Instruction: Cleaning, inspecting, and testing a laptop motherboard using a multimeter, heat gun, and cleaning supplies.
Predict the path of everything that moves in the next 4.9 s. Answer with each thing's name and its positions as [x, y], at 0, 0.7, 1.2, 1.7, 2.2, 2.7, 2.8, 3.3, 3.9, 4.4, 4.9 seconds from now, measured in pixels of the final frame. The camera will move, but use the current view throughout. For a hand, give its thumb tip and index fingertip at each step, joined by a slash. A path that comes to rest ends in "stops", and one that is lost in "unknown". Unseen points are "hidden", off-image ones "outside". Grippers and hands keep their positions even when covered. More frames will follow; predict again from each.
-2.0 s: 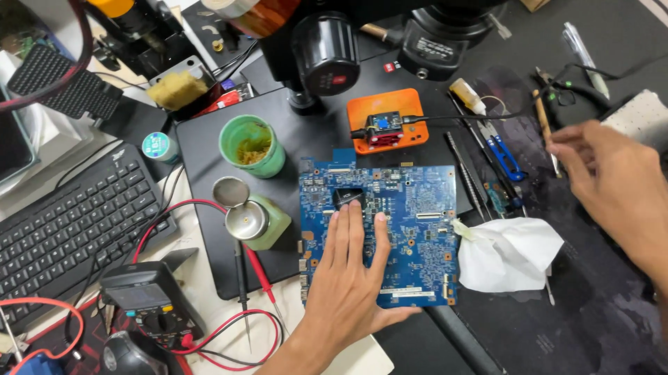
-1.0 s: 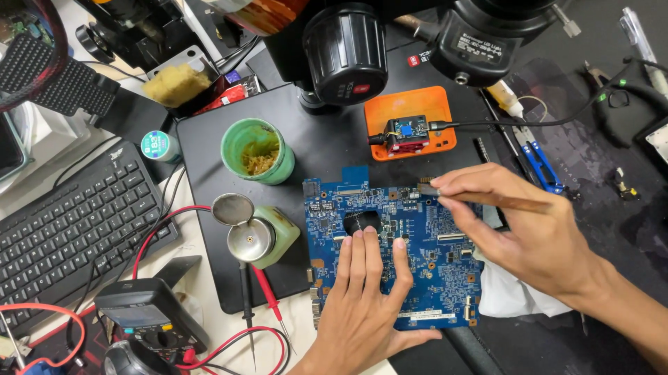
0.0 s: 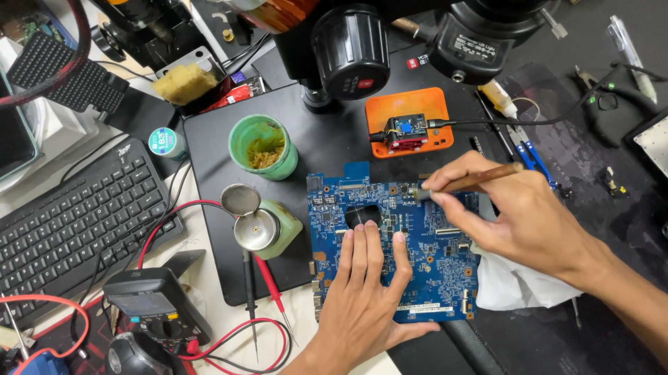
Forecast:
wooden-handled brush: [470, 180] [667, 127] [241, 229] [223, 225] [226, 229] [229, 236] [277, 218] [462, 181] [452, 195] [441, 185] [458, 199]
left hand: [441, 331]/[400, 238] [441, 341]/[398, 246] [444, 351]/[395, 250] [444, 350]/[391, 245] [443, 351]/[390, 246] [442, 349]/[391, 248] [443, 350]/[391, 246] stops
right hand: [441, 203]/[437, 183] [625, 140]/[617, 130] [264, 240]/[248, 215] [249, 238]/[233, 212] [253, 238]/[235, 215] [257, 243]/[240, 223] [290, 232]/[275, 210] [441, 190]/[439, 174] [429, 202]/[428, 187] [421, 203]/[418, 187] [438, 207]/[434, 193]

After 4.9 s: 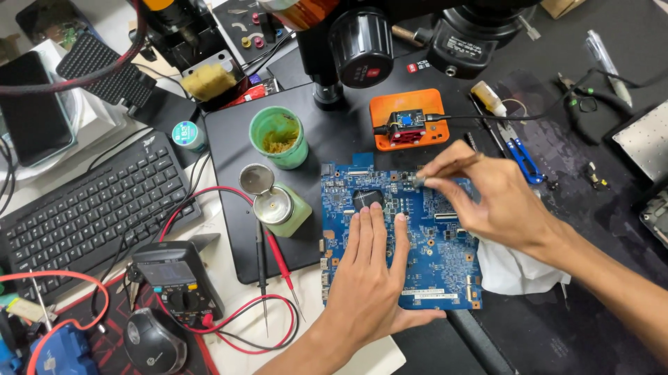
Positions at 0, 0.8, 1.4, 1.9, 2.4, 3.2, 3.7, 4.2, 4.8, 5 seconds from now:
wooden-handled brush: [450, 170] [555, 143] [576, 167] stops
white tissue: [517, 271] [517, 271] [502, 255] [481, 203] [478, 204] [453, 188] [484, 177] [475, 176] [477, 197] [469, 184]
right hand: [433, 184]/[429, 171] [547, 173]/[558, 159] [498, 256]/[499, 220] [434, 196]/[425, 181] [434, 202]/[422, 184] [400, 185]/[393, 172] [463, 164]/[456, 148] [419, 189]/[417, 177] [423, 207]/[421, 197] [421, 199]/[417, 189]

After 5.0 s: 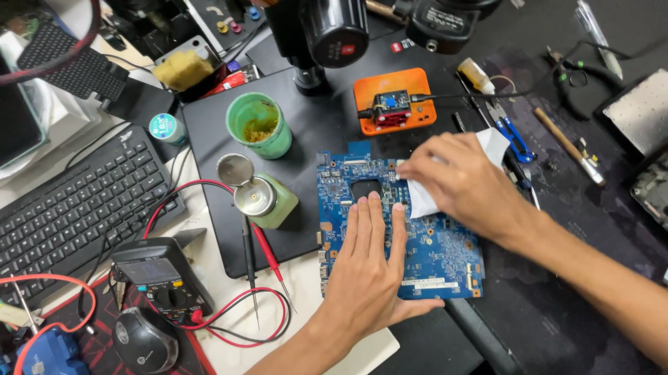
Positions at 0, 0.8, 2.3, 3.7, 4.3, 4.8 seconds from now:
white tissue: [459, 170] [404, 186] [411, 171] [536, 173] [545, 156] [545, 156]
black metal tweezers: [459, 122] [459, 122] [459, 122] [459, 122] [464, 149] [505, 133]
left hand: [439, 306]/[392, 210] [440, 300]/[390, 219] [440, 294]/[390, 215] [443, 297]/[399, 223] [444, 297]/[403, 226] [444, 300]/[403, 229]
right hand: [410, 186]/[405, 176] [399, 190]/[392, 180] [410, 179]/[403, 168] [549, 151]/[527, 147] [475, 172]/[477, 146] [509, 161]/[509, 134]

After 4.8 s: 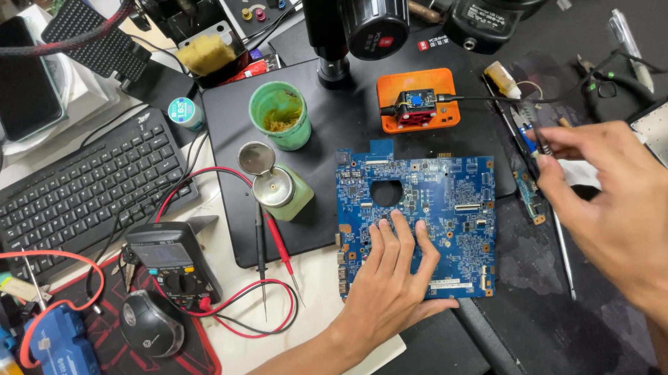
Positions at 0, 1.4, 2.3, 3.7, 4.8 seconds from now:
blue laptop motherboard: [415, 226] [415, 226] [430, 236] [571, 316] [445, 236]
black metal tweezers: [538, 138] [467, 206] [612, 134] [485, 162] hidden
left hand: [458, 306]/[419, 231] [459, 303]/[419, 229] [467, 315]/[438, 241] [533, 352]/[489, 297] [289, 216]/[453, 198]
right hand: [535, 167]/[537, 139] [435, 213]/[460, 194] [605, 148]/[585, 138] [489, 187]/[490, 156] [572, 245]/[538, 219]

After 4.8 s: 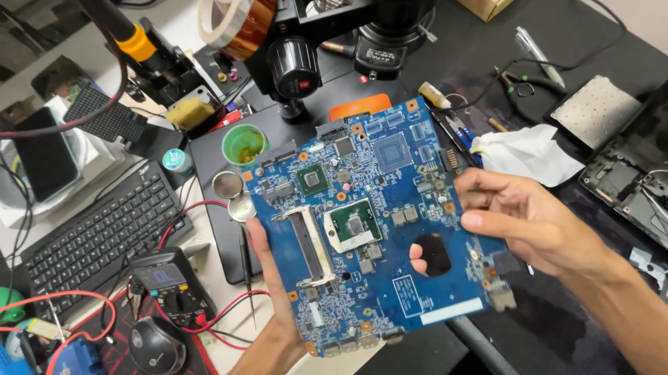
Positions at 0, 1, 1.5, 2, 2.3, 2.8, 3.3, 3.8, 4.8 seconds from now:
blue laptop motherboard: [374, 227] [381, 225] [336, 217] [381, 246] [375, 233] [370, 226] [367, 221] stops
black metal tweezers: hidden hidden [430, 179] [443, 158] [426, 150] [429, 157] [418, 139] stops
black digital multimeter: [172, 290] [172, 290] [172, 290] [172, 290] [172, 290] [172, 290] [172, 290] [172, 290] [176, 272]
red multimeter probe: [260, 256] [260, 256] [260, 256] [260, 256] [260, 256] [260, 256] [260, 256] [260, 256] [250, 244]
left hand: [241, 219]/[371, 195] [262, 209]/[377, 195] [263, 291]/[331, 204] [417, 331]/[377, 227] [415, 308]/[378, 223] [411, 294]/[373, 219] [407, 294]/[371, 216] [408, 291]/[365, 211] [184, 286]/[114, 271]
right hand: [473, 222]/[453, 207] [468, 223]/[438, 210] [452, 177]/[448, 162] [455, 173]/[450, 152] [440, 167]/[436, 150] [456, 161]/[451, 143] [427, 156]/[425, 140] [427, 182]/[432, 180] [230, 277]/[230, 256]

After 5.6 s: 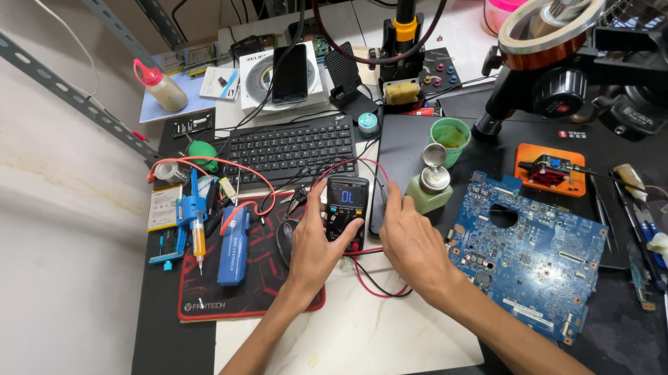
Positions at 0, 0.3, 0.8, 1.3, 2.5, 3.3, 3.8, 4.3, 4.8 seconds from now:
red multimeter probe: [395, 198] [389, 189] [510, 289] [572, 335] [624, 260] [626, 277] [612, 284] stops
black multimeter probe: [388, 189] [384, 177] [498, 277] [554, 295] [506, 214] [486, 230] stops
left hand: [359, 221]/[324, 178] [325, 197]/[307, 173] [294, 209]/[298, 199] [560, 331]/[595, 312] [535, 216]/[534, 208] [516, 229]/[518, 221] [513, 229]/[515, 225] [516, 230]/[516, 225] [520, 229]/[521, 226]
right hand: [386, 228]/[394, 187] [386, 208]/[396, 159] [500, 287]/[499, 281] [570, 355]/[582, 346] [620, 250]/[625, 225] [587, 250]/[583, 243] [573, 254]/[569, 249] stops

